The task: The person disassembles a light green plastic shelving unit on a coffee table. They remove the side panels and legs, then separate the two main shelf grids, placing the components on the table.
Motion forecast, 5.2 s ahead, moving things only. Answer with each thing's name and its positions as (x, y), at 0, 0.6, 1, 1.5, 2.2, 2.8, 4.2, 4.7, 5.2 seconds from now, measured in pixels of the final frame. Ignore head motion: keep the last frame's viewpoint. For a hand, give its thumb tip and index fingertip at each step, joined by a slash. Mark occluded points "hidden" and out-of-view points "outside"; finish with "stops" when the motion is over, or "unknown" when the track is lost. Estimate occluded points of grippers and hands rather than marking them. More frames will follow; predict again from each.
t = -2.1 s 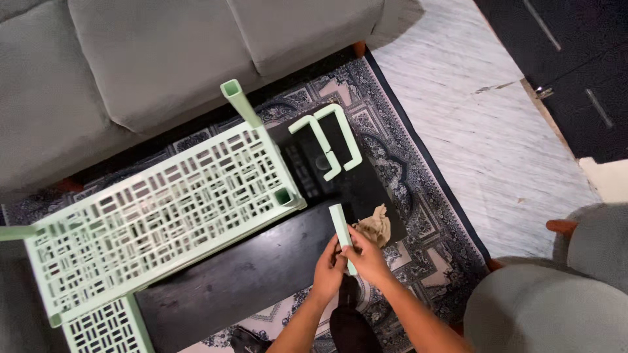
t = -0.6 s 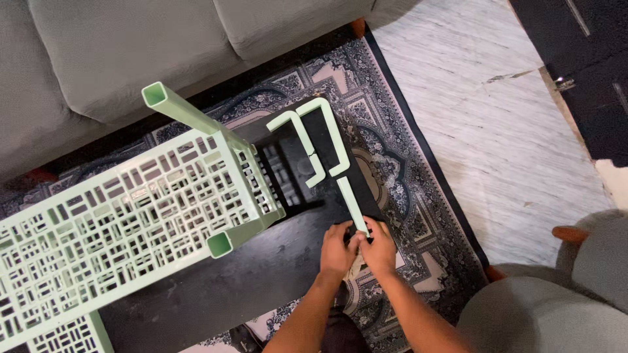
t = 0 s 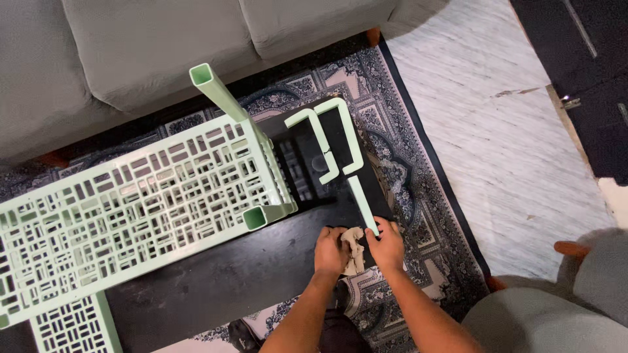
light green square plastic leg: (267, 215) (267, 215) (253, 218) (269, 212) (265, 217) (268, 212) (348, 235) (338, 218) (351, 205)
light green plastic shelf grid: (128, 216) (128, 216) (116, 225) (125, 222) (130, 222) (134, 221) (138, 213) stops
crumpled beige cloth: (353, 251) (332, 257) (332, 257) (332, 257) (332, 257) (332, 257) hidden (353, 243) (355, 257)
left hand: (346, 242)/(345, 229) (300, 244)/(287, 237) (258, 229)/(258, 177) (251, 211)/(257, 175) (256, 210)/(259, 174) (256, 212)/(262, 177) (355, 264)/(351, 249) (348, 237)/(343, 237) (361, 223)/(347, 218)
right hand: (366, 229)/(375, 217) (328, 234)/(327, 215) (235, 216)/(237, 193) (255, 204)/(266, 215) (251, 207)/(260, 217) (253, 207)/(256, 215) (343, 217)/(346, 216) (354, 265)/(357, 241) (356, 264)/(359, 248)

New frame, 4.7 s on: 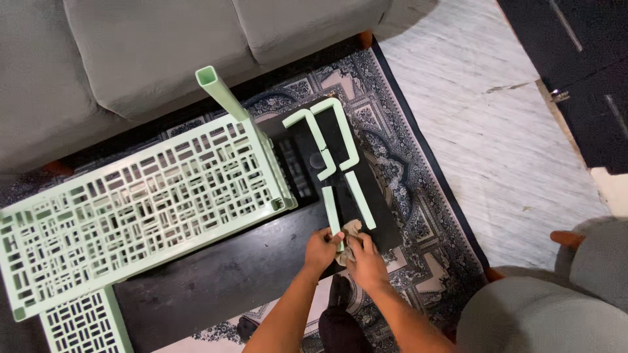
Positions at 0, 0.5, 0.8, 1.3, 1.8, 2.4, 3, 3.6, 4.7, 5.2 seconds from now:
light green square plastic leg: (360, 200) (360, 200) (358, 203) (357, 199) (344, 209) stops
light green square plastic leg: (333, 216) (345, 203) (348, 204) (349, 204) (341, 212) stops
light green square plastic leg: (223, 94) (223, 94) (223, 94) (223, 94) (223, 94) (216, 111) stops
light green plastic shelf grid: (142, 215) (142, 215) (142, 215) (142, 215) (142, 215) (145, 220) (151, 225) (146, 223) stops
crumpled beige cloth: (348, 241) (351, 254) (347, 259) stops
left hand: (342, 234)/(337, 235) (355, 220)/(341, 216) (354, 220)/(344, 217) (356, 218)/(344, 212) (273, 221)/(278, 217) (234, 161)/(207, 128) (245, 157)/(209, 125) stops
right hand: (349, 261)/(351, 237) (350, 260)/(353, 244) (367, 228)/(374, 212) (364, 224)/(368, 210) (314, 199)/(312, 189) (194, 117)/(205, 89) (187, 98)/(204, 114) (190, 104)/(203, 117) stops

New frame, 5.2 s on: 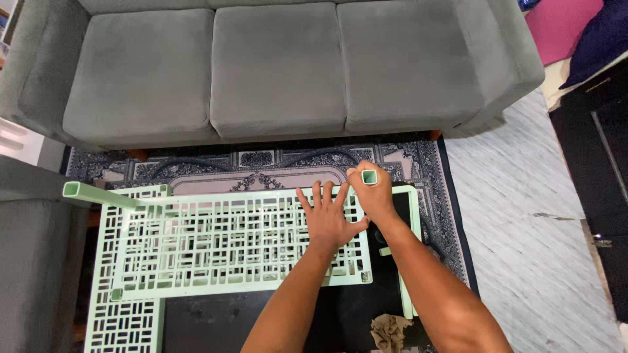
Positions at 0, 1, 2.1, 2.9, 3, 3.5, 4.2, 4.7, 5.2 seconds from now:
light green square plastic leg: (367, 180) (361, 181) (394, 296) (400, 285) (401, 284) (399, 291) stops
light green square plastic leg: (101, 197) (101, 197) (101, 197) (101, 197) (101, 197) (101, 197) (101, 197) (101, 197) (116, 192)
light green plastic shelf grid: (243, 243) (243, 242) (248, 241) (248, 241) (248, 241) (248, 241) (248, 241) (271, 229) (270, 234)
left hand: (367, 222)/(344, 185) (367, 222)/(344, 184) (403, 318)/(400, 303) (400, 300)/(394, 294) (403, 300)/(395, 293) (403, 306)/(396, 296) (204, 275)/(201, 271) (126, 233)/(123, 230) (130, 233)/(129, 236)
right hand: (350, 172)/(355, 184) (345, 173)/(351, 183) (431, 304)/(427, 293) (418, 303)/(423, 285) (418, 303)/(423, 284) (428, 299)/(434, 286) (288, 266)/(285, 257) (139, 229)/(140, 213) (73, 192)/(94, 203)

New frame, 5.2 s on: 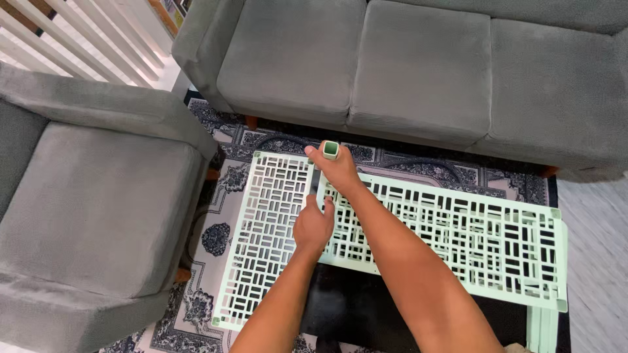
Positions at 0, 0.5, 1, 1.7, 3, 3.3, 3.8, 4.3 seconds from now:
light green square plastic leg: (330, 159) (330, 162) (328, 163) (333, 163) (324, 161) (331, 155) (340, 150) (401, 205)
light green plastic shelf grid: (439, 236) (439, 242) (440, 241) (441, 242) (439, 242) (442, 240) (437, 243) (417, 241)
left hand: (329, 199)/(315, 201) (326, 187)/(317, 195) (327, 186)/(318, 194) (327, 185)/(318, 196) (328, 187)/(317, 198) (328, 185)/(319, 199) (329, 186)/(318, 197) (336, 197)/(319, 182)
right hand: (309, 150)/(318, 164) (312, 154)/(321, 166) (312, 159)/(324, 169) (314, 160)/(324, 169) (307, 160)/(323, 169) (312, 155)/(327, 165) (322, 148)/(330, 154) (386, 209)/(391, 194)

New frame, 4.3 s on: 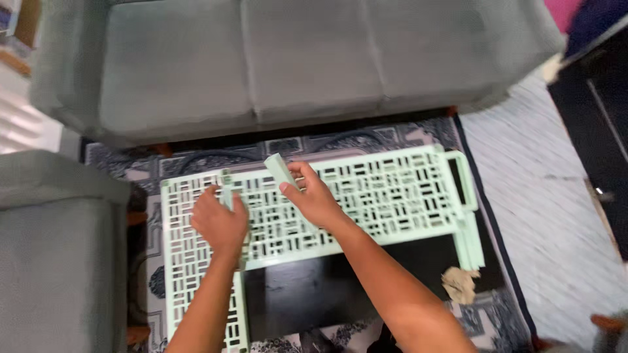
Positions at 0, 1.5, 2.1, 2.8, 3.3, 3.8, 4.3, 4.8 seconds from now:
light green square plastic leg: (286, 179) (454, 241) (456, 251) stops
light green plastic shelf grid: (343, 205) (311, 196) (311, 196) (320, 206) (314, 206) (317, 203) (323, 206) (318, 213)
left hand: (237, 193)/(215, 184) (459, 255)/(449, 245) (450, 246)/(440, 240) (454, 229)/(447, 208) (444, 230)/(436, 208) (446, 229)/(437, 207) (454, 248)/(441, 221) (432, 176)/(430, 166)
right hand: (284, 188)/(288, 172) (468, 271)/(468, 262) (476, 264)/(472, 258) (454, 191)/(430, 200) (443, 197)/(422, 213) (450, 194)/(431, 210) (452, 197)/(428, 207) (437, 183)/(433, 176)

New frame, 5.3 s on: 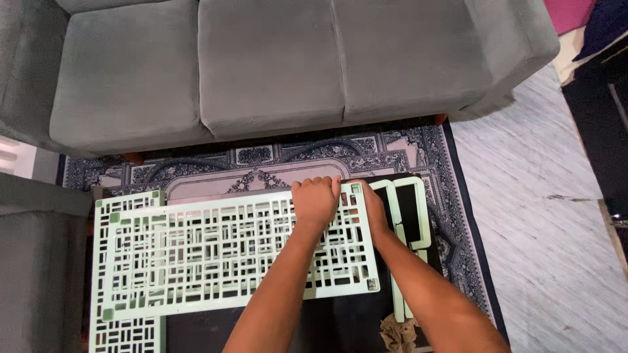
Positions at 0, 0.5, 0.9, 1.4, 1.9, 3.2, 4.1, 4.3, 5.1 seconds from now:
light green plastic shelf grid: (241, 251) (243, 250) (250, 250) (260, 245) (262, 241) (266, 237) (273, 236) (277, 236) (294, 253)
left hand: (336, 179)/(328, 190) (331, 175)/(328, 194) (328, 186)/(329, 179) (239, 240)/(233, 218) (127, 330)/(103, 326) (140, 295)/(138, 278) (139, 295)/(139, 280) (154, 303)/(155, 279) (137, 216)/(158, 209)
right hand: (358, 184)/(348, 188) (359, 186)/(349, 189) (361, 203)/(357, 181) (292, 224)/(284, 203) (127, 319)/(101, 285) (86, 347)/(79, 330) (69, 319)/(101, 310) (49, 312)/(60, 307) (108, 215)/(147, 218)

